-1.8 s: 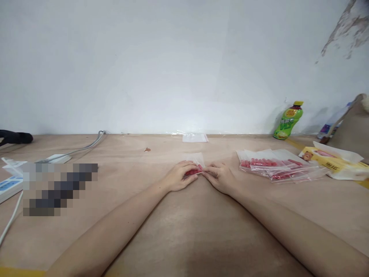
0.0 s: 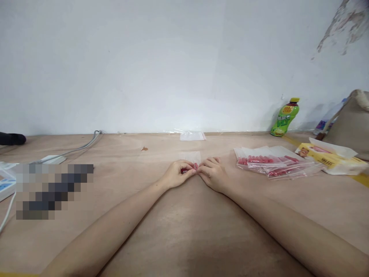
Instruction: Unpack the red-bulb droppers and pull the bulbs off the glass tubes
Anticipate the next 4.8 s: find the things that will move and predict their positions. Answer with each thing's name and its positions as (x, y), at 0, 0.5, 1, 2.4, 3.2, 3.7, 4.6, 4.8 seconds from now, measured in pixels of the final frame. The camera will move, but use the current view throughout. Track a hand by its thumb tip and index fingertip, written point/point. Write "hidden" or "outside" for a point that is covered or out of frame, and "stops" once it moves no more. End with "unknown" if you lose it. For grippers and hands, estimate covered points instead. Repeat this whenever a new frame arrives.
clear zip bag: (192, 162) (191, 162) (189, 176) (183, 174) (186, 171) (176, 165) (175, 171) (174, 171)
red-bulb glass dropper: hidden hidden hidden (194, 171) (200, 165) (209, 157) stops
bunch of red-bulb glass droppers: hidden hidden hidden hidden hidden (180, 167) (181, 174) (182, 173)
left hand: (196, 172)/(197, 174) (191, 167)/(194, 170) (189, 170)/(192, 165) (185, 181)/(188, 167) (185, 179)/(186, 166) (178, 169)/(175, 161) (175, 176)/(177, 167) (175, 178)/(178, 168)
right hand: (198, 170)/(197, 173) (197, 173)/(196, 177) (203, 176)/(203, 180) (192, 184)/(190, 176) (204, 163)/(204, 161) (210, 166)/(205, 165) (187, 180)/(184, 174) (184, 179)/(185, 176)

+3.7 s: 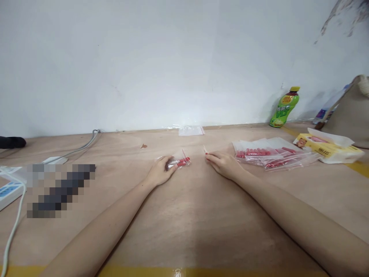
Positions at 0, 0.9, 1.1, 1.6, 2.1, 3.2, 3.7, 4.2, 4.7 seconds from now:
clear zip bag: (175, 161) (174, 167) (173, 167) (172, 168) (171, 165) (159, 165) (158, 165) (156, 166) (142, 164)
bunch of red-bulb glass droppers: (179, 162) (180, 170) (181, 169) (183, 170) (196, 155) (200, 161) (194, 165) (197, 163) (201, 160)
left hand: (177, 165)/(174, 157) (174, 172)/(176, 163) (174, 174)/(177, 164) (175, 175)/(178, 164) (172, 172)/(173, 161) (169, 168)/(171, 161) (169, 168)/(170, 161) (168, 166)/(168, 160) (156, 156)/(155, 151)
right hand: (209, 161)/(204, 160) (186, 175)/(184, 170) (183, 174)/(185, 171) (183, 175)/(183, 170) (198, 155)/(197, 153) (201, 156)/(196, 153) (190, 174)/(191, 167) (198, 167)/(190, 164) (204, 166)/(203, 157)

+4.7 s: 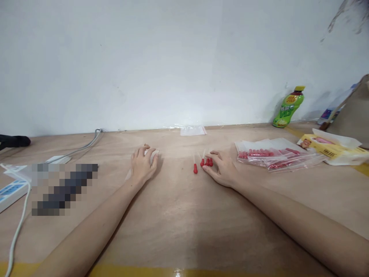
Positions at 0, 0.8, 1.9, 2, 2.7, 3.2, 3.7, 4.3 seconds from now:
left hand: (158, 156)/(157, 151) (205, 171)/(203, 156) (197, 166)/(195, 162) (197, 169)/(197, 159) (201, 167)/(201, 159) (201, 165)/(200, 159) (199, 165)/(202, 160) (198, 165)/(198, 157)
right hand: (206, 166)/(205, 157) (206, 167)/(202, 161) (200, 167)/(196, 160) (201, 167)/(197, 157) (204, 165)/(200, 152) (204, 164)/(203, 160) (209, 165)/(207, 156) (213, 158)/(212, 154)

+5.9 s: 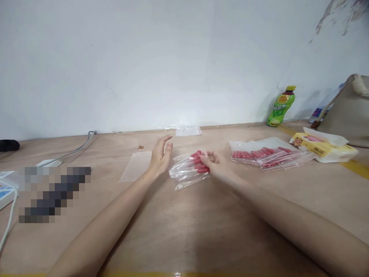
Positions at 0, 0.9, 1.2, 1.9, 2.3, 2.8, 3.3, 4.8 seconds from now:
clear zip bag: (189, 169) (173, 190) (174, 190) (173, 187) (173, 187) (173, 184) stops
left hand: (172, 145)/(173, 139) (190, 183)/(197, 174) (190, 182)/(198, 176) (189, 182)/(196, 182) (191, 180)/(194, 185) (187, 178)/(190, 185) (182, 174)/(187, 176) (173, 191)/(176, 173)
right hand: (200, 154)/(202, 155) (197, 186)/(195, 185) (195, 187)/(196, 186) (196, 185)/(196, 187) (194, 184)/(192, 187) (194, 180)/(193, 184) (192, 183)/(194, 186) (192, 172)/(189, 171)

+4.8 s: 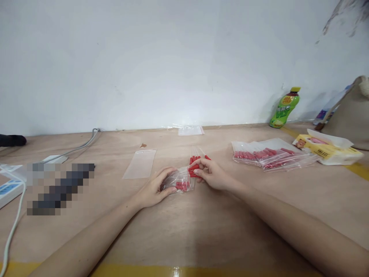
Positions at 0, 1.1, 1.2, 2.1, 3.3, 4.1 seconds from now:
clear zip bag: (176, 181) (177, 181) (177, 181) (176, 181) (178, 189) (169, 193)
few red-bulb glass droppers: (193, 172) (208, 157) (207, 157) (204, 157) hidden hidden
small bunch of red-bulb glass droppers: (178, 185) (178, 185) (177, 184) (177, 184) (203, 164) (194, 157)
left hand: (175, 189)/(178, 171) (175, 189)/(178, 171) (175, 189)/(178, 171) (175, 189)/(177, 171) (174, 204)/(181, 178) (169, 176)/(171, 172)
right hand: (194, 171)/(191, 170) (212, 161)/(206, 157) (209, 161)/(204, 157) (198, 170)/(198, 169) (208, 157)/(205, 155) (184, 163)/(184, 162)

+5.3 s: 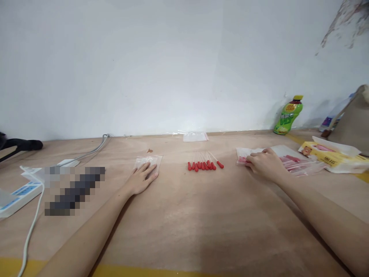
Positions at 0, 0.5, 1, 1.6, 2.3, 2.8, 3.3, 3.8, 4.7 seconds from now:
clear zip bag of red-bulb droppers: (249, 156) (247, 141) (213, 214) (208, 210) (207, 210) (206, 211) (202, 203) (198, 197) (196, 189)
left hand: (157, 174)/(155, 165) (149, 163)/(148, 154) (184, 184)/(185, 174) (193, 183)/(192, 187) (194, 181)/(191, 188) (190, 183)/(189, 188) (181, 183)/(180, 185) (183, 185)/(192, 184) (188, 191)/(188, 188)
right hand: (248, 162)/(252, 165) (264, 135)/(266, 133) (201, 191)/(199, 189) (198, 183)/(196, 183) (196, 182)/(195, 183) (192, 185)/(193, 186) (198, 185)/(197, 186) (211, 209)/(207, 191) (213, 193)/(208, 189)

